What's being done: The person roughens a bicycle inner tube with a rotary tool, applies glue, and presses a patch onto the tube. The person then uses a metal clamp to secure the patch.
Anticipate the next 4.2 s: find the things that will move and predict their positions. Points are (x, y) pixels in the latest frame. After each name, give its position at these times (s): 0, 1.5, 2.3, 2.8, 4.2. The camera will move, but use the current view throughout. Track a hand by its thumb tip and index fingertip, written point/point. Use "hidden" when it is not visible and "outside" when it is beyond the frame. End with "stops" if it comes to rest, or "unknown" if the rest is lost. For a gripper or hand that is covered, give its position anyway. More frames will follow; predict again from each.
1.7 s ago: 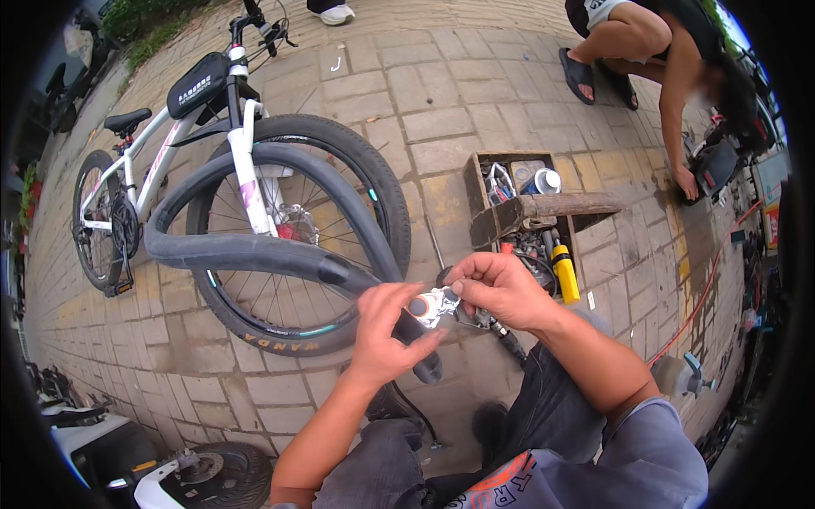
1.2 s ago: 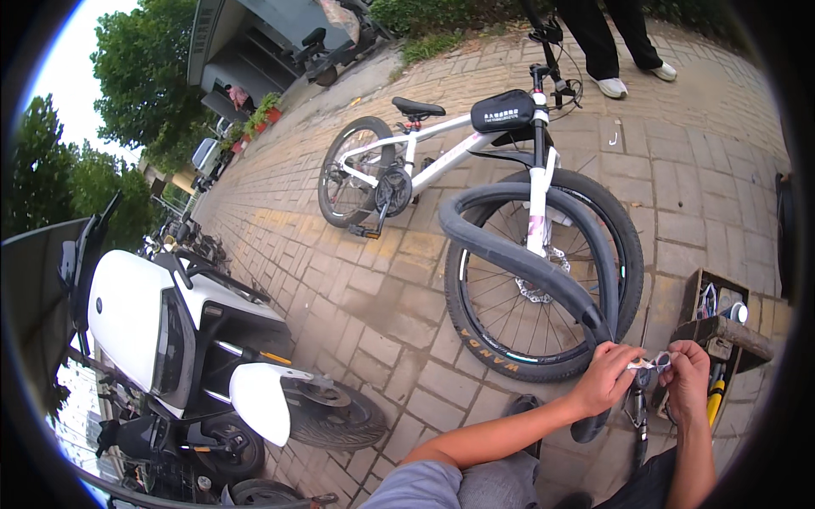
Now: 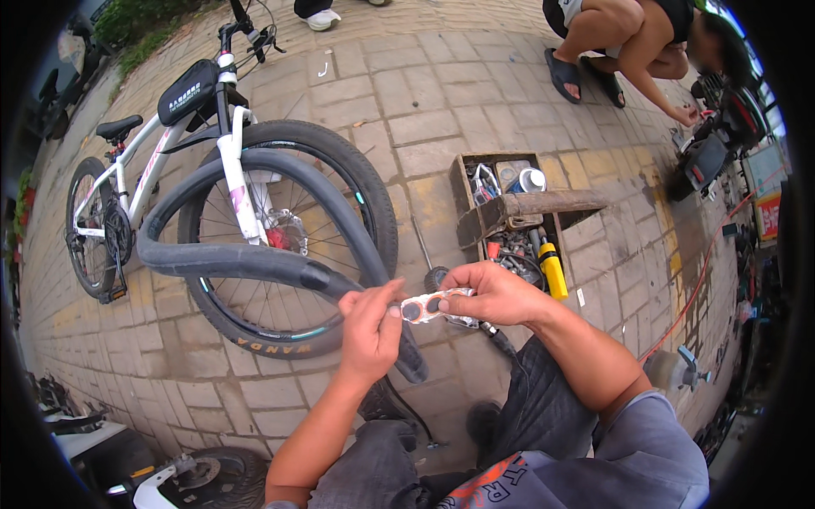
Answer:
gray bicycle inner tube: (270, 263) (278, 266) (283, 271) (282, 270) (298, 266)
foil strip of round patches: (430, 305) (430, 258) (439, 253) (411, 265) (484, 179)
left hand: (409, 313)/(402, 287) (427, 310)/(409, 302) (417, 308)/(411, 300) (417, 308)/(412, 301) (393, 291)/(392, 275)
right hand: (438, 307)/(438, 306) (435, 260)/(427, 251) (434, 266)/(431, 241) (429, 304)/(417, 265) (410, 294)/(414, 289)

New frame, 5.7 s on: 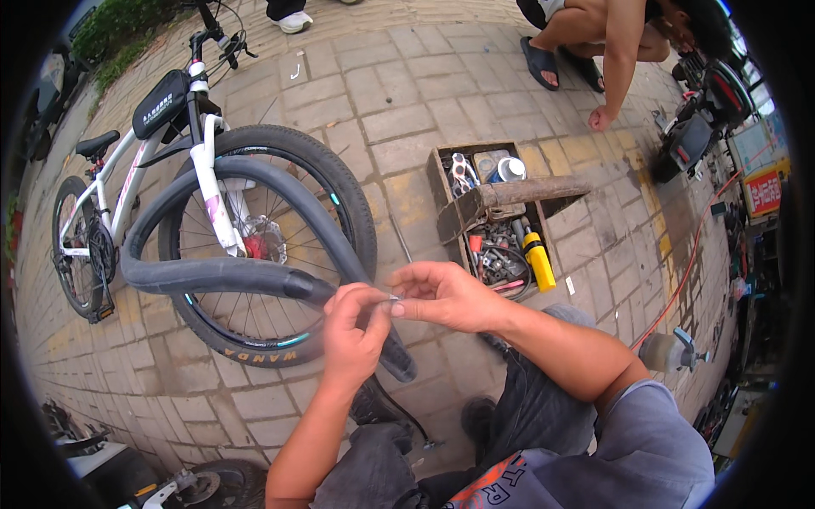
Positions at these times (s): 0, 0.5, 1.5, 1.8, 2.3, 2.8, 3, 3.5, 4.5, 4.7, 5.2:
gray bicycle inner tube: (255, 276) (250, 278) (252, 276) (253, 277) (254, 276) (252, 277) (249, 276) (244, 272) (223, 294) (226, 293) (224, 308)
round orange and black patch: (392, 300) (396, 305) (388, 293) (399, 299) (406, 281) (423, 240) (403, 305) (381, 358) (453, 432) (441, 375) (429, 369)
small silver foil backing: hidden hidden hidden hidden (404, 294) (400, 319) hidden hidden (410, 308) stops
left hand: (386, 308)/(379, 299) (385, 312)/(369, 293) (406, 313)/(391, 304) (403, 315)/(393, 312) (400, 314)/(394, 314) (400, 326)/(392, 326) (387, 318)/(381, 315) (318, 335)/(314, 328) (390, 430)/(256, 332) (394, 440)/(261, 335) (400, 478)/(254, 387)
right hand: (396, 298)/(390, 288) (408, 317)/(393, 299) (403, 305)/(397, 298) (403, 288)/(399, 295) (416, 260)/(413, 269) (432, 233)/(432, 241) (414, 307)/(414, 311) (384, 358)/(382, 354) (460, 426)/(456, 428) (448, 377)/(444, 377) (437, 369)/(430, 367)

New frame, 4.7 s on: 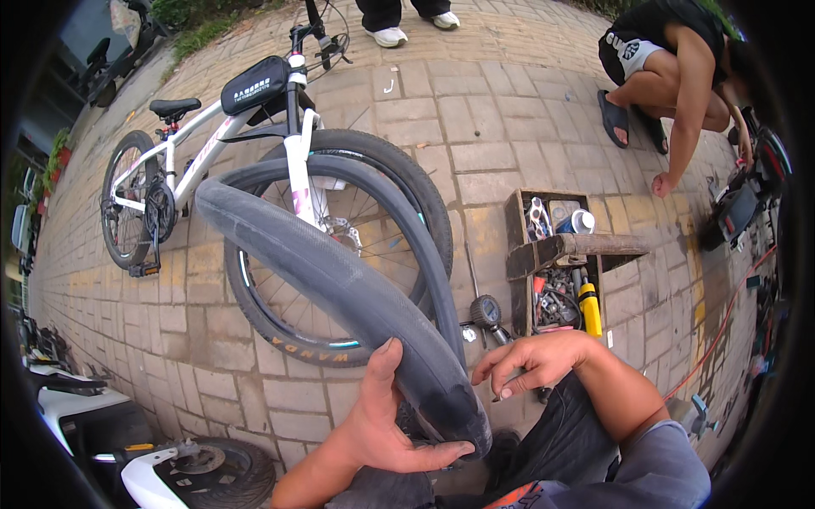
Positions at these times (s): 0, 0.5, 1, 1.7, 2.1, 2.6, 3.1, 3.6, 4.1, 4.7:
gray bicycle inner tube: (344, 286) (331, 300) (332, 289) (358, 275) (356, 265) (368, 269) (349, 269) (356, 270) (372, 266) (360, 276)
left hand: (463, 446)/(389, 332) (455, 483)/(368, 379) (460, 452)/(413, 341) (435, 362)/(388, 292) (448, 351)/(396, 286) (450, 358)/(399, 289) (447, 361)/(396, 290) (444, 358)/(402, 289) (452, 353)/(413, 285) (456, 370)/(404, 299)
right hand: (505, 399)/(500, 400) (493, 392)/(487, 389) (490, 389)/(486, 385) (502, 267)/(491, 256) (450, 336)/(432, 322) (462, 308)/(443, 295) (578, 191)/(569, 189) (589, 196)/(589, 197) (591, 204)/(589, 207) (591, 204)/(589, 207)

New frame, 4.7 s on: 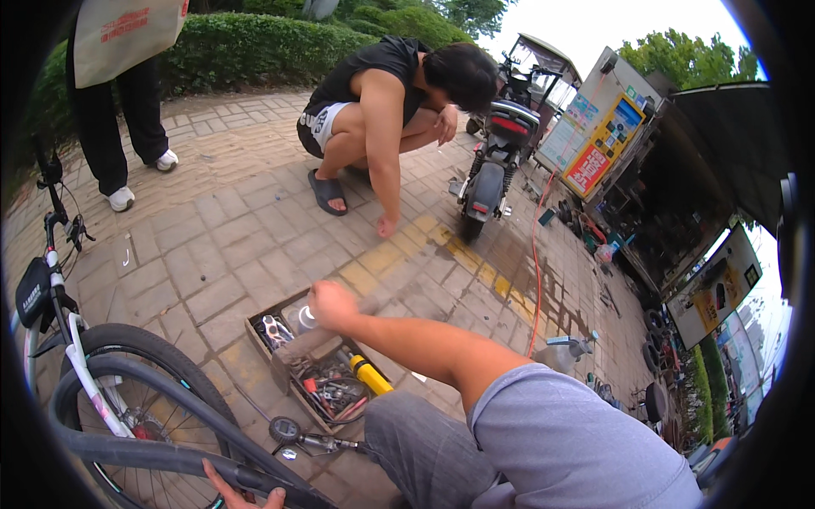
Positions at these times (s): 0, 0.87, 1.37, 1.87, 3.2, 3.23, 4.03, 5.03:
gray bicycle inner tube: (163, 456) (167, 469) (151, 495) outside (155, 454) (155, 455) outside (153, 470)
left hand: (281, 492)/(205, 458) (284, 500)/(208, 468) outside outside (303, 504)/(221, 461) (303, 504)/(221, 461) unknown
right hand: (313, 295)/(316, 296) (314, 294)/(320, 293) (323, 287)/(329, 288) (328, 285)/(335, 287) stops

